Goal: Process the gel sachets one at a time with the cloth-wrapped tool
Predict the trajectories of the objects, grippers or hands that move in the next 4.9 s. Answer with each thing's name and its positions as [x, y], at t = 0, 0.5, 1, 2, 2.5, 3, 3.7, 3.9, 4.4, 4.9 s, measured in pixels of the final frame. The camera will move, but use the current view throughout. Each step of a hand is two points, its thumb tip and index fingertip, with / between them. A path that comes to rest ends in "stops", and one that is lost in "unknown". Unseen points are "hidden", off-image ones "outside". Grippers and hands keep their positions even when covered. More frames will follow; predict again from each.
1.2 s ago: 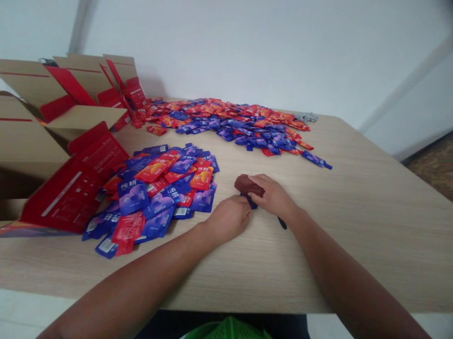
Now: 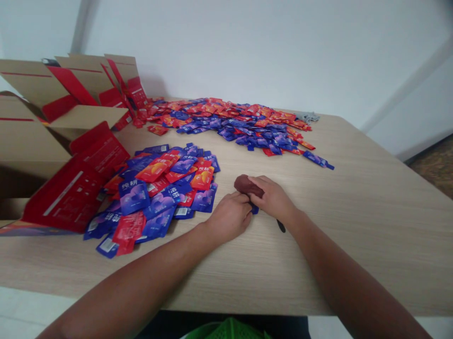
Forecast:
brown cloth-wrapped tool with black handle: [251, 187] [260, 179] [250, 188] [259, 179] [250, 187] [258, 180] [250, 188] [252, 186] [259, 179] [250, 188]
right hand: [251, 195]/[244, 179] [258, 184]/[257, 170] [251, 195]/[243, 179] [257, 184]/[257, 170] [251, 194]/[245, 178] [256, 185]/[256, 172] [251, 195]/[243, 180] [252, 191]/[247, 176] [256, 185]/[256, 171] [251, 194]/[243, 179]

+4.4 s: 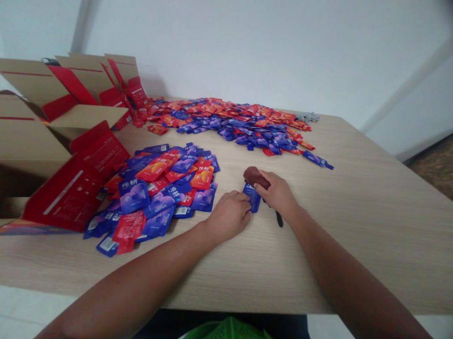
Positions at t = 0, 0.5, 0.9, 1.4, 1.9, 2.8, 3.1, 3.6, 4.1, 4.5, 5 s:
brown cloth-wrapped tool with black handle: [258, 179] [250, 187] [258, 180] [259, 179] [256, 180] [255, 183] [262, 177] [252, 189] [251, 188] [260, 178] [252, 187]
right hand: [256, 185]/[255, 171] [250, 194]/[243, 179] [256, 185]/[255, 172] [256, 185]/[255, 170] [255, 186]/[253, 172] [254, 189]/[249, 174] [260, 182]/[261, 169] [253, 197]/[243, 181] [253, 196]/[244, 180] [259, 183]/[258, 170] [254, 193]/[246, 177]

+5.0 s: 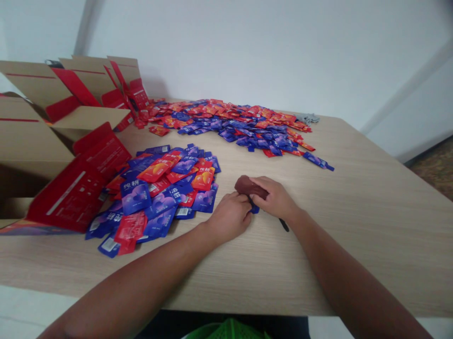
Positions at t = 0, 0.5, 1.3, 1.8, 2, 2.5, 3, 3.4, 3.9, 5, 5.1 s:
brown cloth-wrapped tool with black handle: [253, 188] [255, 186] [262, 180] [261, 180] [263, 179] [268, 174] [250, 189] [251, 189] [261, 181] stops
blue gel sachet: [253, 206] [253, 204] [254, 205] [256, 209] [255, 209] [256, 202] [245, 203] [246, 200] [248, 195] stops
left hand: [250, 215]/[251, 215] [250, 215]/[251, 215] [247, 215]/[257, 216] [245, 217]/[258, 208] [242, 219]/[257, 206] [252, 213]/[248, 204] [248, 208]/[242, 203] stops
right hand: [255, 194]/[247, 179] [254, 192]/[248, 177] [261, 186]/[259, 172] [259, 185]/[258, 172] [260, 184]/[259, 172] [265, 179]/[266, 168] [251, 196]/[246, 179] [251, 197]/[245, 181] [260, 187]/[258, 175] [255, 190]/[254, 175] [258, 188]/[257, 174]

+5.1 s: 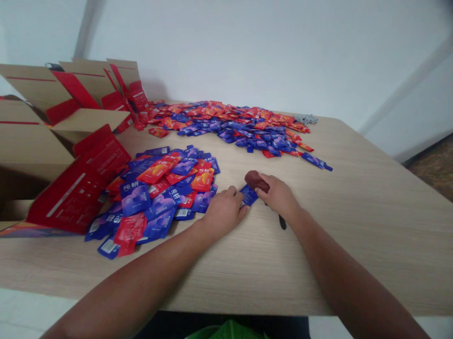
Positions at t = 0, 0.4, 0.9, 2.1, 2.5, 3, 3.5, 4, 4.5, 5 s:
brown cloth-wrapped tool with black handle: [258, 183] [259, 180] [250, 188] [252, 187] [260, 181] [257, 181] [252, 187] [259, 182] [249, 190] [255, 184]
right hand: [257, 189]/[256, 174] [256, 188]/[255, 172] [251, 195]/[246, 180] [251, 195]/[246, 178] [258, 187]/[257, 173] [255, 189]/[253, 173] [251, 195]/[246, 179] [258, 188]/[258, 174] [249, 198]/[242, 182] [254, 191]/[252, 176]

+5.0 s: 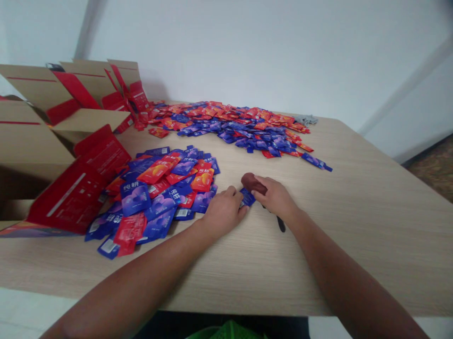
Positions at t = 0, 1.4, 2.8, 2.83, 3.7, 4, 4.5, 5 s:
right hand: [254, 191]/[251, 177] [258, 188]/[257, 175] [260, 185]/[262, 172] [259, 185]/[262, 171] [253, 193]/[251, 176] [258, 188]/[258, 174] [251, 195]/[247, 178] [251, 194]/[248, 179]

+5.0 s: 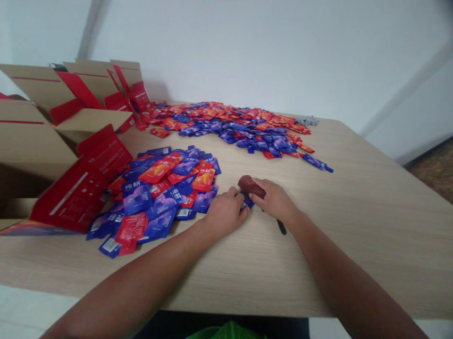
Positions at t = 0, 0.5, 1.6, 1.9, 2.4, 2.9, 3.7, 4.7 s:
brown cloth-wrapped tool with black handle: [253, 187] [259, 184] [259, 185] [264, 177] [253, 187] [260, 181] [256, 186] [252, 189]
right hand: [252, 195]/[249, 179] [256, 190]/[256, 176] [259, 192]/[254, 178] [261, 185]/[261, 170] [252, 195]/[248, 179] [258, 188]/[258, 173] [255, 192]/[252, 178] [252, 196]/[247, 180]

